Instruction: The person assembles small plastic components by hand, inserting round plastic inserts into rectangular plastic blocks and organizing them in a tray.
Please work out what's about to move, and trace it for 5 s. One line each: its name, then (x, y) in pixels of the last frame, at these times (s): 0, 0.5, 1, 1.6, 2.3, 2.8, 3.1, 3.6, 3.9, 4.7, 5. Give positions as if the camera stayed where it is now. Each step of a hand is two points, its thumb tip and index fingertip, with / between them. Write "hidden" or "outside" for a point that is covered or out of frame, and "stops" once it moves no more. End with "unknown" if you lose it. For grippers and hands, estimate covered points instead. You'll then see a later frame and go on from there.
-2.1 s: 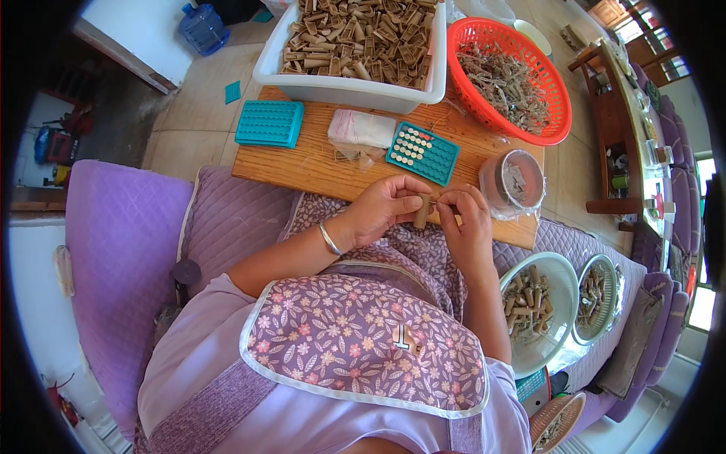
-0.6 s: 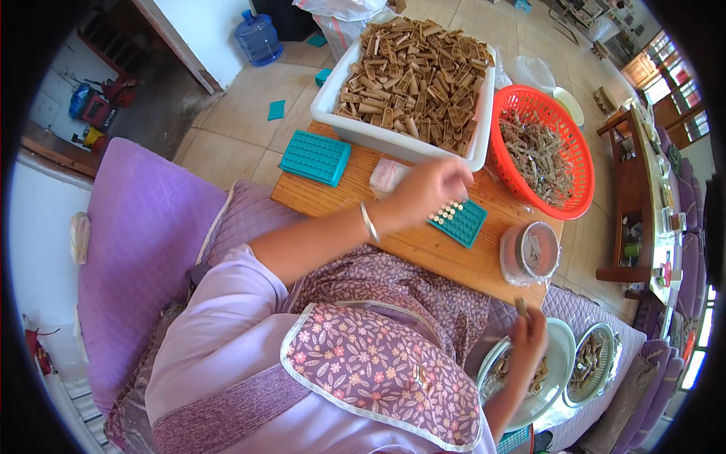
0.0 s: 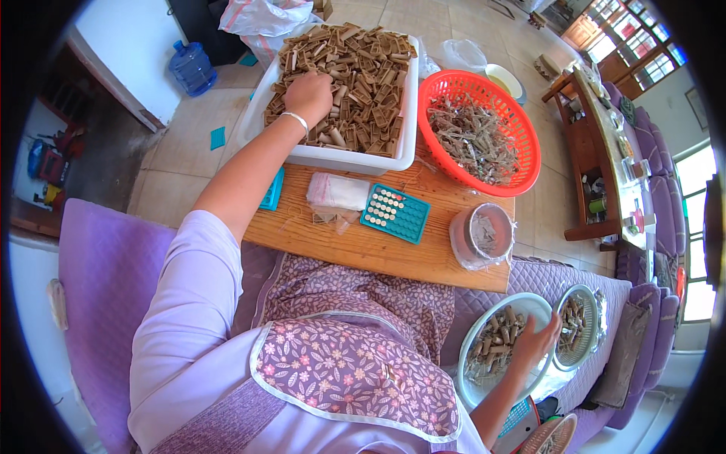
tan plastic casing half: hidden hidden (361, 271) (390, 258) (387, 259) (371, 267) (375, 271) (379, 264) (380, 265) (366, 245) (367, 247)
small wired component: hidden (500, 164) (519, 165) (400, 261) (395, 265) (382, 269) (381, 272) (376, 258) (377, 259) (366, 241) (368, 242)
left hand: (325, 90)/(322, 89) (327, 248)/(329, 244) (360, 273)/(368, 261) (393, 266)/(396, 253) (390, 272)/(392, 253) (384, 282)/(386, 262) (379, 278)/(383, 262) (376, 264)/(382, 246) (378, 266)/(383, 248) (361, 237)/(369, 227) (365, 238)/(372, 230)
right hand: (534, 318)/(552, 311) (507, 165)/(503, 156) (520, 172)/(514, 158) (407, 265)/(409, 260) (399, 269)/(404, 266) (389, 276)/(392, 273) (388, 279)/(389, 272) (394, 279)/(399, 269) (396, 279)/(400, 275) (400, 222)/(400, 213) (397, 225)/(400, 221)

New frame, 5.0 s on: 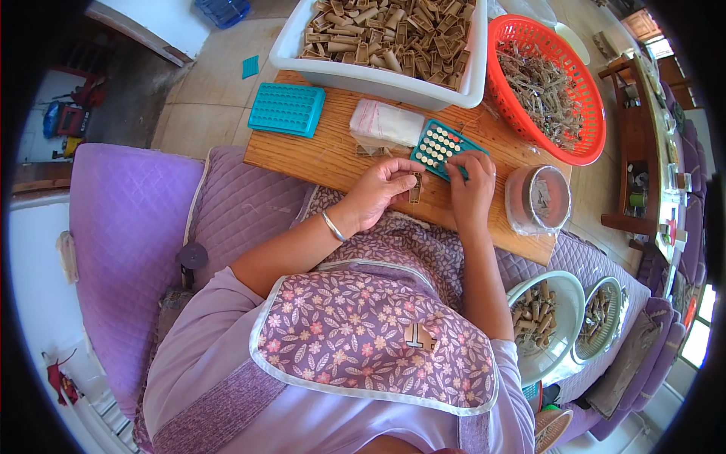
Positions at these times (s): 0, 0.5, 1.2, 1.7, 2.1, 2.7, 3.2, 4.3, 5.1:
tan plastic casing half: (415, 187) (419, 200) (419, 200) (414, 194) (415, 197) (413, 196) (413, 196) hidden (415, 205)
silver button battery: (445, 166) (424, 189) (424, 190) (419, 185) hidden hidden hidden hidden hidden
left hand: (414, 178)/(422, 169) (424, 191)/(431, 182) (424, 190)/(430, 183) (417, 185)/(426, 177) stops
right hand: (451, 169)/(454, 165) (435, 195)/(439, 191) (436, 195)/(437, 190) (446, 166)/(445, 161) (431, 188)/(435, 182) (440, 166)/(439, 160) (439, 165)/(441, 162) (440, 165)/(439, 158) (428, 192)/(431, 186)

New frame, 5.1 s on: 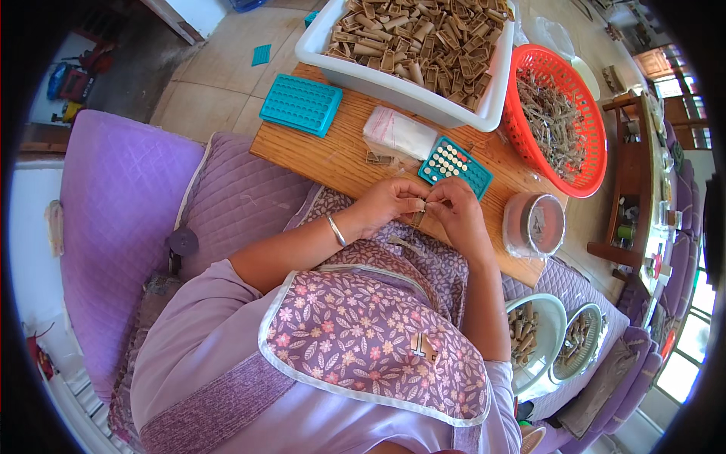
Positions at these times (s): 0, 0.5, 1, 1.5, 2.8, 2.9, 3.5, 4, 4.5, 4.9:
tan plastic casing half: (417, 216) (417, 204) (411, 203) (425, 202) (426, 202) (426, 203) (412, 224) (411, 209) (414, 216) (410, 218)
tan plastic casing cover: hidden hidden hidden (443, 176) (475, 219) (472, 219) (430, 237) (450, 194) (449, 216) (449, 220)
silver button battery: (424, 203) hidden hidden hidden (432, 195) (432, 195) (432, 195) (431, 182) (420, 199) (416, 203)
left hand: (422, 202)/(429, 198) (419, 191)/(427, 188) (417, 187)/(424, 184) (423, 189)/(430, 183) (426, 189)/(430, 181) (425, 190)/(431, 183) (416, 210)/(423, 203) (408, 196)/(416, 191) (414, 204)/(422, 198) (413, 206)/(421, 200)
right hand: (433, 205)/(437, 200) (447, 150)/(454, 139) (407, 61)/(399, 61) (457, 174)/(462, 174) (458, 207)/(462, 203) (453, 205)/(457, 202) (420, 218)/(422, 217) (439, 185)/(442, 179) (429, 204)/(434, 201) (430, 209)/(428, 201)

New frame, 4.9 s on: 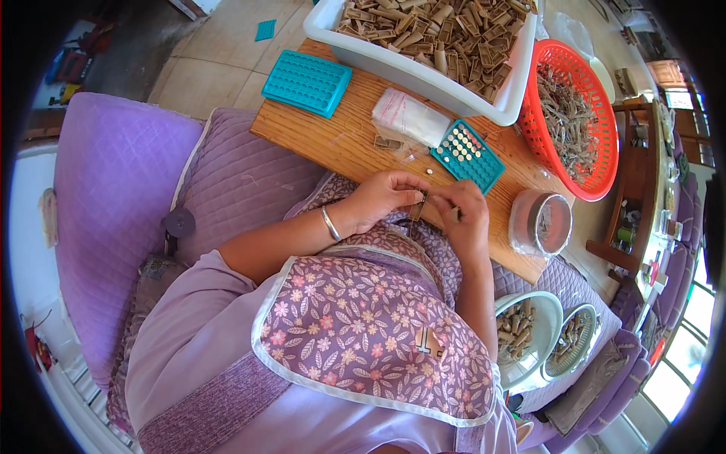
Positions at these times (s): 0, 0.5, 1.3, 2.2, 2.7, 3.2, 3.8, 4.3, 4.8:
tan plastic casing half: (416, 208) (416, 202) (418, 217) (443, 188) (459, 184) (463, 175) (468, 169) (470, 168) (469, 175)
tan plastic casing cover: (457, 213) (454, 187) (442, 229) (461, 175) (473, 169) (478, 161) (474, 162) (475, 165) (471, 170)
silver button battery: (429, 171) (436, 175) (426, 205) hidden hidden hidden hidden hidden hidden
left hand: (420, 196)/(428, 190) (417, 189)/(425, 182) (423, 205)/(431, 198) (448, 175)/(454, 173) (463, 167)/(468, 163) (464, 159)/(466, 154) (466, 152)/(470, 146) (466, 156)/(470, 147) (471, 173)/(474, 153)
right hand: (438, 200)/(437, 192) (441, 178)/(444, 174) (434, 209)/(436, 204) (463, 185)/(464, 170) (466, 174)/(477, 166) (477, 170)/(482, 162) (476, 169)/(480, 163) (475, 172)/(481, 165) (470, 187)/(479, 173)

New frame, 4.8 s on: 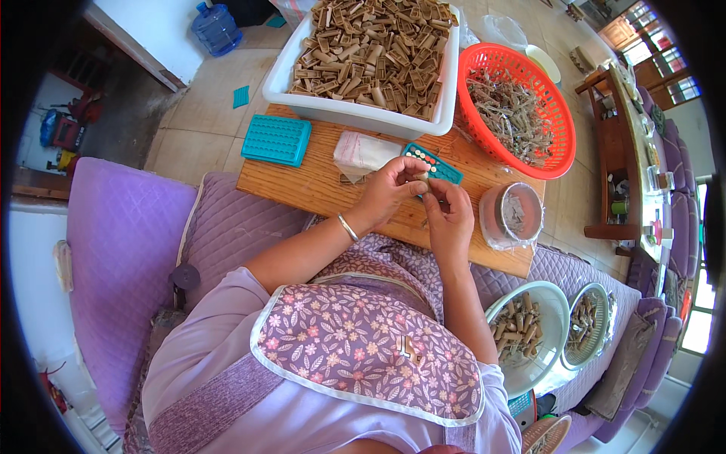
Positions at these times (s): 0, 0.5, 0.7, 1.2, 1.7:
tan plastic casing half: (424, 187) (421, 217) (416, 222) (417, 220) (413, 227)
tan plastic casing cover: (425, 183) (421, 215) (416, 220) (419, 219) (415, 227)
left hand: (425, 185)/(426, 168) (418, 223)/(423, 205) (416, 226)/(420, 210) (411, 211)/(422, 200) (408, 216)/(420, 207)
right hand: (428, 197)/(433, 183) (422, 228)/(429, 209) (423, 233)/(429, 216) (513, 206)/(510, 194) (523, 211)/(524, 206)

